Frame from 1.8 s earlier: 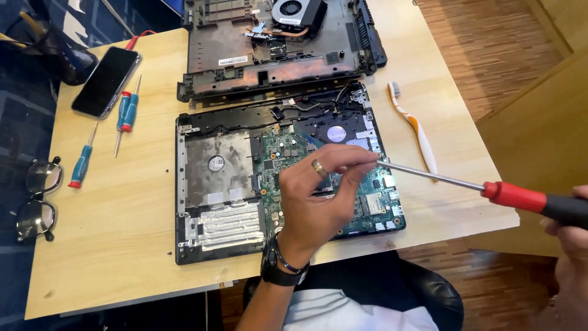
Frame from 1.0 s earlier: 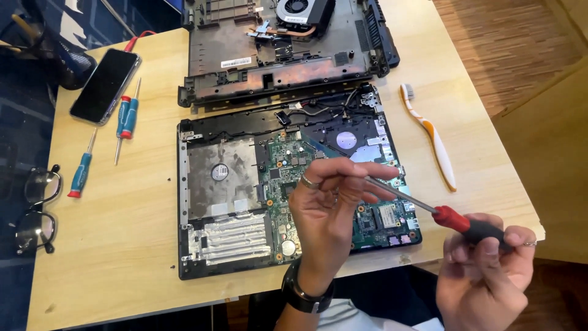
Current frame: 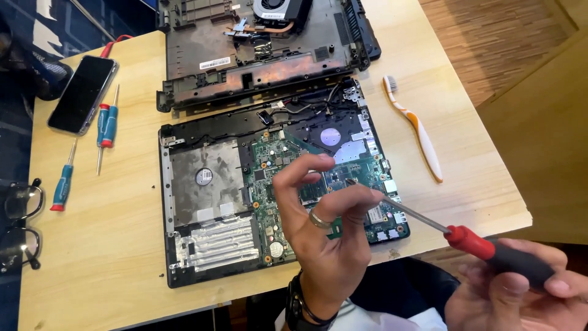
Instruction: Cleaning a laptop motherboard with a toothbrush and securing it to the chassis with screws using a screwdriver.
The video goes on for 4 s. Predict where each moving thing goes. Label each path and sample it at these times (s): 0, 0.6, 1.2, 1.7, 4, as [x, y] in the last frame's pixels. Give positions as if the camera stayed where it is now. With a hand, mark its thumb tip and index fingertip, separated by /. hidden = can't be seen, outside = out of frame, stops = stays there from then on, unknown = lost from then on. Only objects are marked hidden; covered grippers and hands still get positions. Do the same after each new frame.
red and black screwdriver: [462, 238] [472, 239] [481, 230] [467, 222] [467, 233]
left hand: [361, 187]/[375, 194] [360, 190]/[373, 199] [352, 168]/[359, 162] [360, 171]/[369, 168] [359, 214]/[364, 204]
right hand: [519, 274]/[552, 286] [528, 280]/[568, 306] [538, 261]/[568, 277] [522, 252]/[552, 271] [513, 262]/[495, 218]

